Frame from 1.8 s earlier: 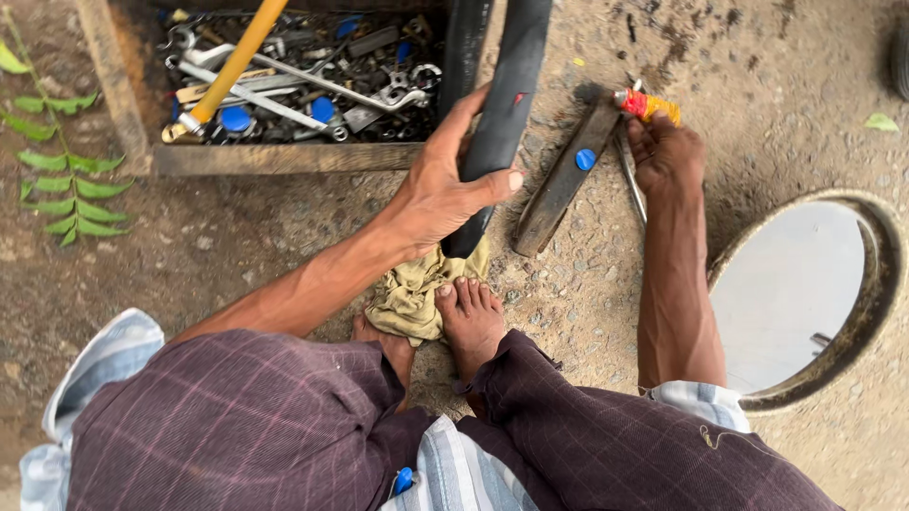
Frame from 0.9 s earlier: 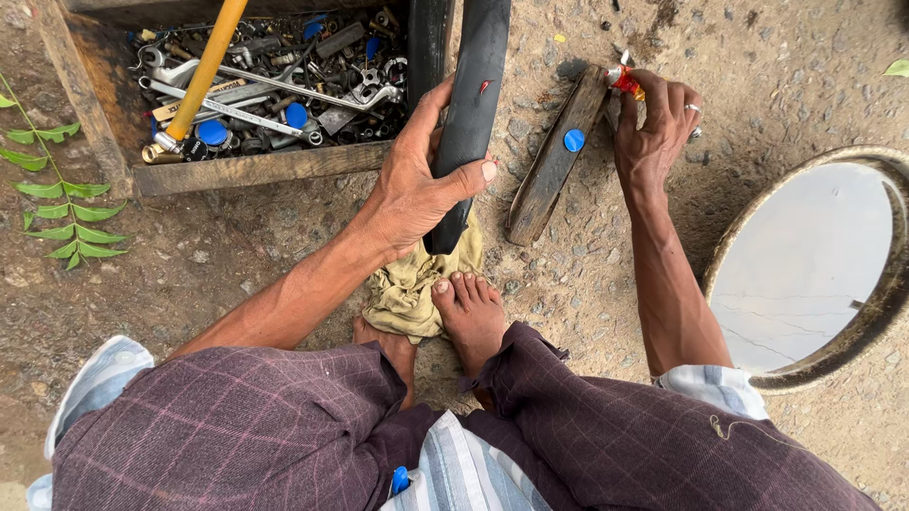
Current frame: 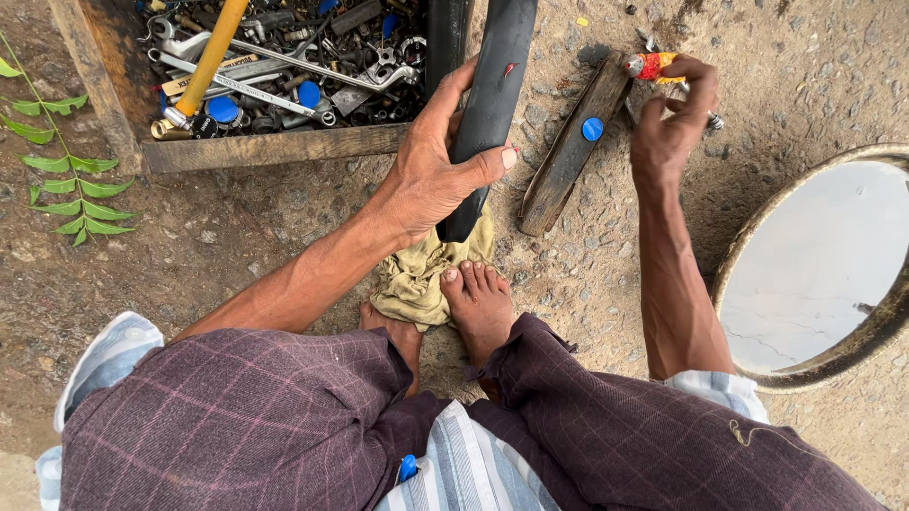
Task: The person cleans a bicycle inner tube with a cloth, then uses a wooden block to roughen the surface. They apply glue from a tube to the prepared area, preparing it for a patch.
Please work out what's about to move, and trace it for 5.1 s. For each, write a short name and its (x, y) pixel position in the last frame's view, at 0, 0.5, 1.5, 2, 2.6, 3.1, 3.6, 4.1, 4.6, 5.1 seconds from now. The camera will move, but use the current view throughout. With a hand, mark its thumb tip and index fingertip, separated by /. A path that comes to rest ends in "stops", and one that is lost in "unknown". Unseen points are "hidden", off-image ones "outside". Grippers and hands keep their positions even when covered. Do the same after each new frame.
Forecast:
red and yellow glue tube: (656, 67) (656, 67) (656, 67) (656, 67) (656, 67) (667, 62) (663, 69) (663, 86) (645, 86) (666, 94)
left hand: (516, 162)/(485, 61) (508, 173)/(488, 59) (496, 180)/(493, 80) (493, 173)/(496, 85) (491, 160)/(491, 74) (493, 159)/(486, 78) stops
right hand: (657, 103)/(664, 75) (633, 123)/(642, 75) (587, 97)/(507, 84) (570, 103)/(498, 84) (694, 86)/(698, 43) (653, 82)/(656, 69) (638, 99)/(640, 82) (638, 110)/(641, 86) (625, 107)/(628, 95) (656, 127)/(666, 96)

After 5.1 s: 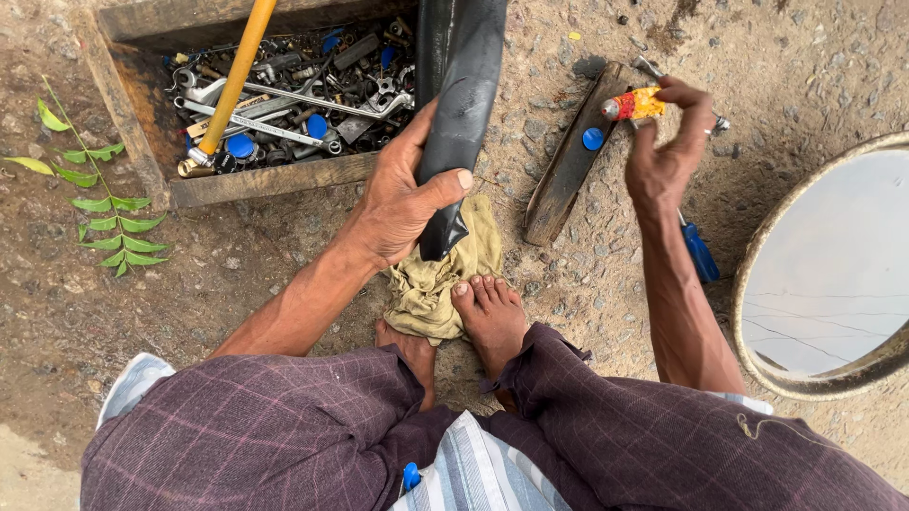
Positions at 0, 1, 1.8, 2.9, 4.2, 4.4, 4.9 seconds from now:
black bicycle inner tube: (466, 97) (470, 92) (474, 92) (471, 101) (490, 105) (501, 102) (502, 101)
round blue patch: (592, 139) (592, 139) (592, 139) (504, 177) (508, 191) stops
left hand: (469, 184)/(457, 94) (472, 186)/(464, 92) (476, 186)/(464, 97) (496, 182)/(480, 120) (498, 189)/(487, 121) stops
right hand: (653, 124)/(658, 94) (557, 124)/(472, 105) (628, 123)/(632, 119) (520, 176)/(531, 162) (560, 163)/(563, 139) (563, 162)/(555, 143) (531, 189)/(526, 176)

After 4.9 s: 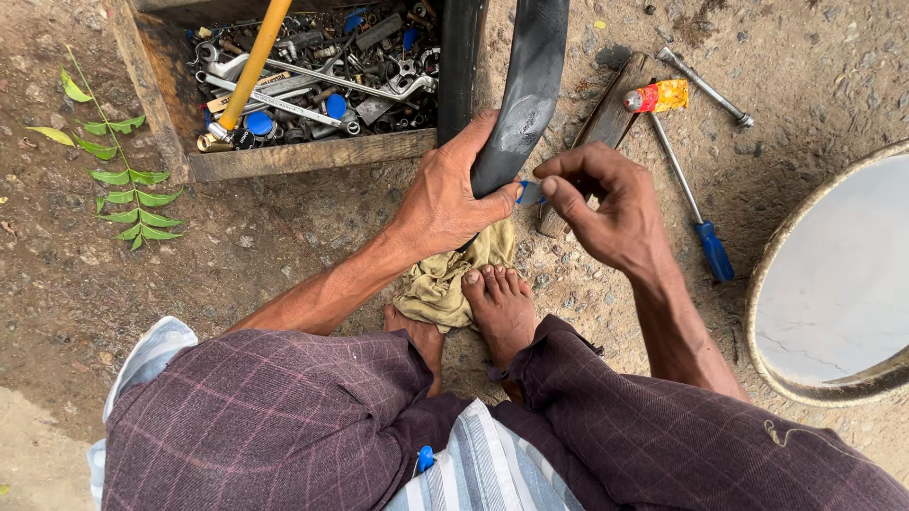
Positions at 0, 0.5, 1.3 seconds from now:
black bicycle inner tube: (530, 97) (547, 37) (548, 44)
right hand: (552, 187)/(549, 173) (541, 187)/(546, 184) (560, 186)/(566, 182)

